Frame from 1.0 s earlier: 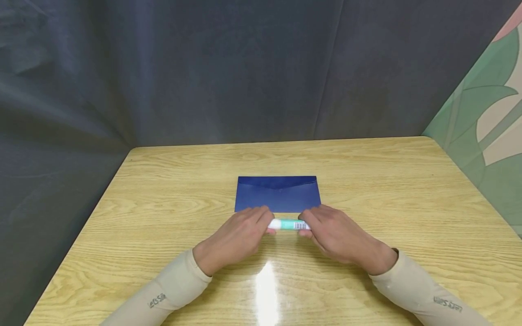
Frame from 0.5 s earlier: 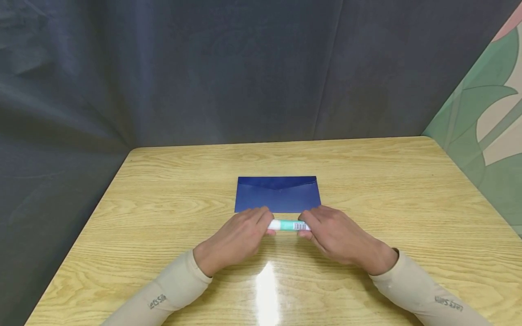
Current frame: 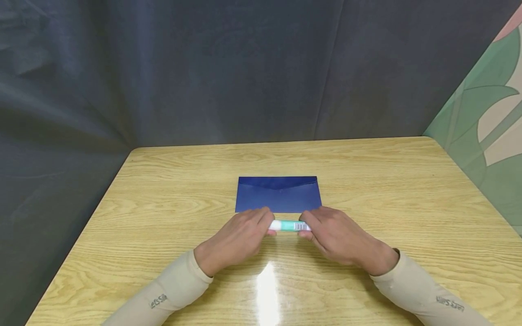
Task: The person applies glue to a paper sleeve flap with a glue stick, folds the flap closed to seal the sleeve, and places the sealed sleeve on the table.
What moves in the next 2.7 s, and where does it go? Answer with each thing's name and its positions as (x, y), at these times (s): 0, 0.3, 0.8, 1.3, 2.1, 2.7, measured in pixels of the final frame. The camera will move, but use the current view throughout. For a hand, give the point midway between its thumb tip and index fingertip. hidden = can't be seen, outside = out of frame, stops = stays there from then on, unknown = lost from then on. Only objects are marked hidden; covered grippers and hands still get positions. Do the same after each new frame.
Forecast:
white and teal glue stick: (290, 225) (290, 226) (290, 228) (288, 228) (317, 204) (326, 196)
right hand: (310, 232) (310, 233) (308, 233) (298, 229) (323, 205) (335, 203)

